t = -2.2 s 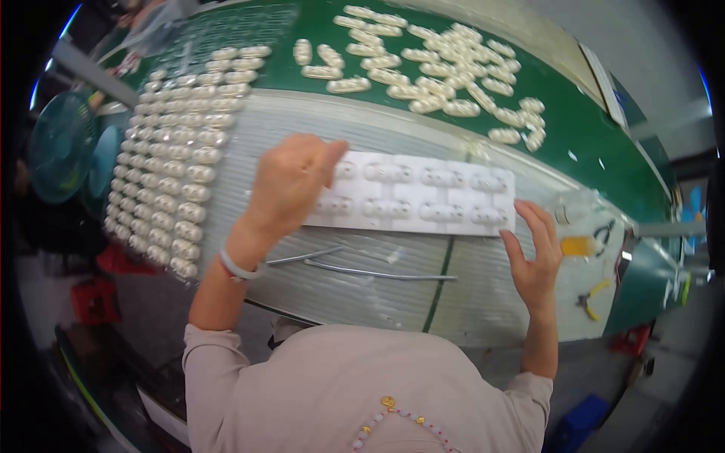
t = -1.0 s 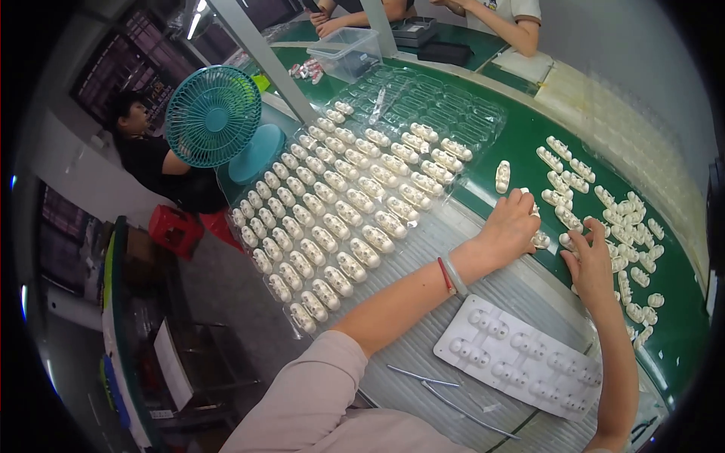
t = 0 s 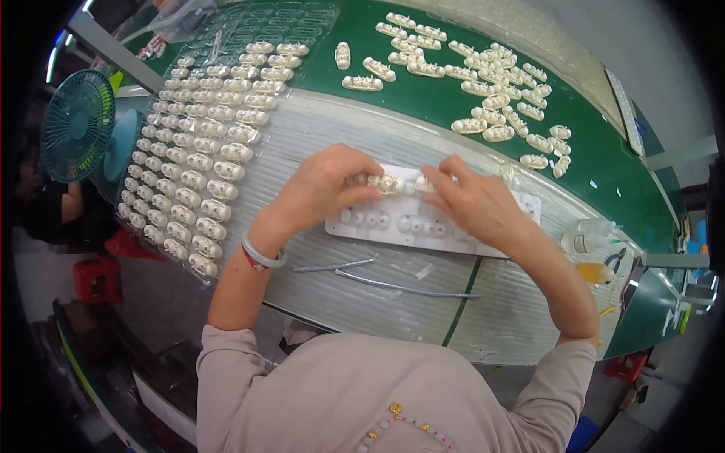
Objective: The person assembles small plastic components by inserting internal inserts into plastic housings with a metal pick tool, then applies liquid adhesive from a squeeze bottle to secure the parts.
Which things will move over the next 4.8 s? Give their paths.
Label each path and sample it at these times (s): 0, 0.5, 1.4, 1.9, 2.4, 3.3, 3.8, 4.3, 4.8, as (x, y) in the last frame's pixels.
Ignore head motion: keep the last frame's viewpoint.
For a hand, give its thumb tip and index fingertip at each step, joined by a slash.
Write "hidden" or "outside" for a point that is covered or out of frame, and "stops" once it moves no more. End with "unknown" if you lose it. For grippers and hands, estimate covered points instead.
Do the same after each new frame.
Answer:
white oval plastic housing: (362, 83) (362, 83) (370, 126) (364, 222) stops
white oval plastic housing: hidden hidden (510, 205) (476, 203) stops
white oval plastic housing: (342, 54) (342, 54) (342, 54) (342, 54) (372, 68) (419, 225) stops
white oval plastic housing: (378, 69) (378, 69) (378, 69) (378, 69) (391, 84) (496, 177) (472, 236) stops
white oval plastic housing: hidden hidden hidden hidden hidden hidden hidden (415, 72) (452, 53)
left hand: (371, 195)/(375, 172) (369, 193)/(367, 171) (372, 144)/(370, 118) (356, 174)/(349, 136) (369, 79)/(374, 71) (408, 217)/(420, 191) (419, 46)/(406, 26) (422, 84)/(425, 60) (455, 58)/(454, 50)
right hand: (438, 192)/(431, 169) (434, 198)/(427, 180) (499, 211)/(496, 174) (474, 189)/(469, 144) (400, 100)/(404, 87) (473, 183)/(463, 162) (466, 190)/(473, 165) (450, 77)/(447, 60) (467, 89)/(465, 85)

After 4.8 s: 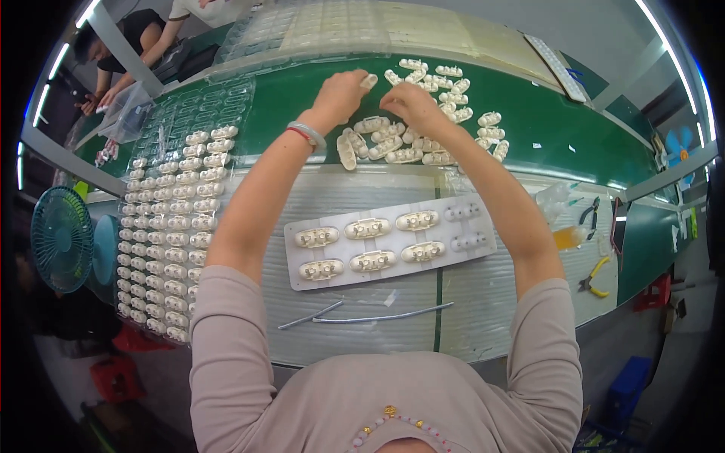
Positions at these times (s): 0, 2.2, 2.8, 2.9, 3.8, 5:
clear squeeze bottle with blue-edged label: hidden (545, 212) (597, 260) (594, 245) (619, 261) (619, 261)
clear squeeze bottle with green nozzle: (554, 192) (554, 192) (551, 187) (548, 188) (558, 265) (534, 265)
white oval plastic housing: (365, 84) (457, 207) stops
left hand: (367, 88)/(365, 80) (505, 199)/(517, 175) (531, 207)/(542, 167) (537, 208)/(546, 166) (542, 292)/(573, 260) (537, 283)/(543, 255)
right hand: (387, 113)/(385, 109) (516, 220)/(542, 205) (571, 265)/(587, 256) (574, 252)/(590, 245) (579, 293)/(554, 253) (502, 280)/(538, 257)

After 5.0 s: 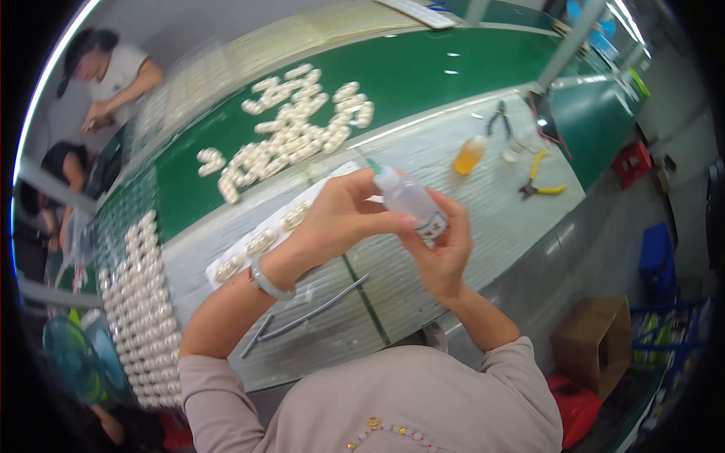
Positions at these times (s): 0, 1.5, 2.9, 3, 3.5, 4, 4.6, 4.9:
clear squeeze bottle with blue-edged label: (517, 147) (497, 140) (246, 241) (247, 238) (228, 256) stops
clear squeeze bottle with green nozzle: (410, 204) (423, 92) stops
left hand: (411, 220)/(413, 189) (219, 298)/(200, 269) (234, 291)/(218, 271) stops
right hand: (394, 234)/(424, 192) (540, 148)/(501, 131) (267, 267)/(274, 206) (261, 251)/(278, 200) (263, 297)/(249, 226) (259, 282)/(252, 230) (257, 275)/(253, 226) (258, 273)/(254, 226)

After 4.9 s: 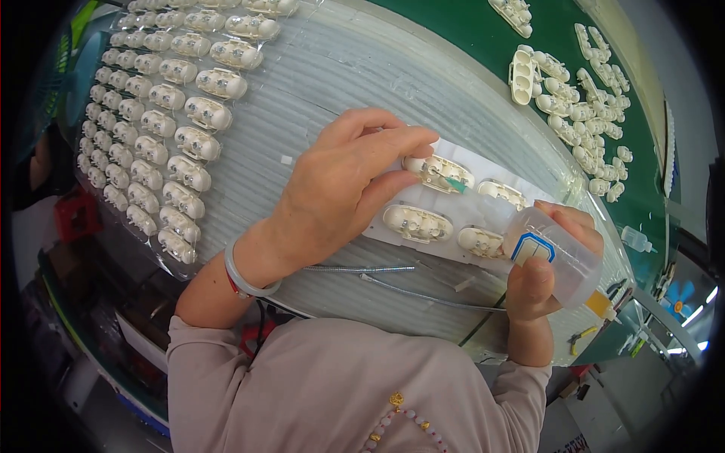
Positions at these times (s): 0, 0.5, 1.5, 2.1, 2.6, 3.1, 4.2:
clear squeeze bottle with blue-edged label: (547, 251) (558, 273) (566, 294) (575, 302) (577, 305) (580, 306) (600, 323)
left hand: (402, 175)/(429, 136) (396, 177)/(424, 140) (388, 175)/(419, 141) (386, 171)/(415, 137) (383, 173)/(409, 137) (316, 138)/(322, 95) (289, 121)/(301, 86)
right hand: (513, 267)/(560, 214) (509, 299)/(572, 237) (534, 309)/(582, 269) (557, 310)/(589, 275) (552, 312)/(589, 280) (564, 304)/(591, 286) (597, 323)/(610, 304)

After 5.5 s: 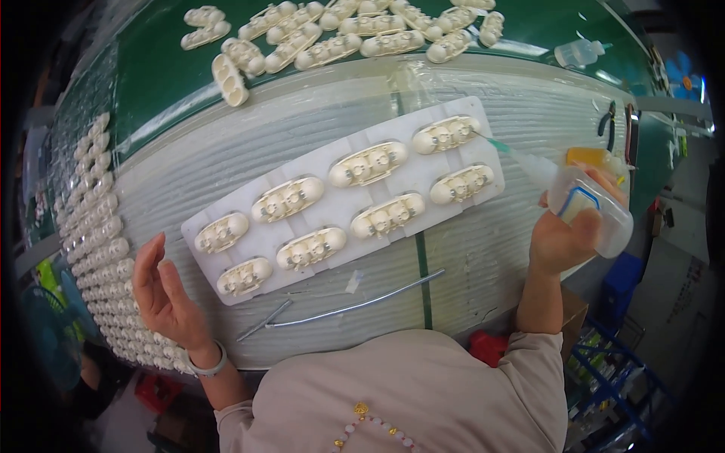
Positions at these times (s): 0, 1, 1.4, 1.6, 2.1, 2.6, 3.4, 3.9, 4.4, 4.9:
clear squeeze bottle with blue-edged label: (586, 206) (348, 305) (377, 320) (405, 322) (392, 316) (378, 299) (444, 309) (494, 304) (466, 295) (536, 282)
left hand: (163, 263)/(153, 242) (265, 282)/(238, 242) (270, 281)/(244, 244) (268, 283)/(244, 250) (270, 283)/(243, 250) (271, 282)/(244, 247) (188, 272)/(182, 264) (183, 272)/(168, 257) (177, 265)/(161, 246) (173, 260)/(160, 246)
right hand: (589, 214)/(591, 172) (344, 348)/(323, 268) (365, 377)/(378, 269) (385, 390)/(423, 257) (368, 367)/(390, 260) (355, 341)/(360, 256) (400, 352)/(449, 270) (460, 353)/(511, 254) (418, 345)/(471, 253) (531, 312)/(547, 232)

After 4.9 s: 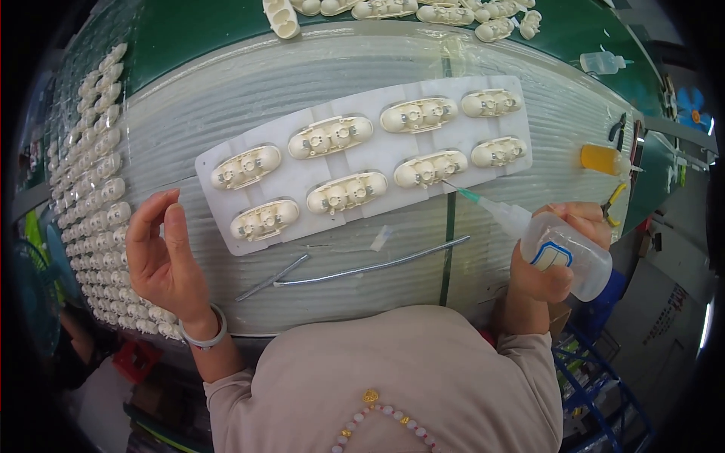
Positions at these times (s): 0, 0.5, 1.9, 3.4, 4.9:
clear squeeze bottle with blue-edged label: (561, 251) (552, 237) (609, 224) (613, 250) (605, 278)
right hand: (560, 278)/(569, 208) (534, 277)/(552, 207) (583, 245)/(589, 195) (605, 307)/(621, 238) (373, 276)/(362, 263)

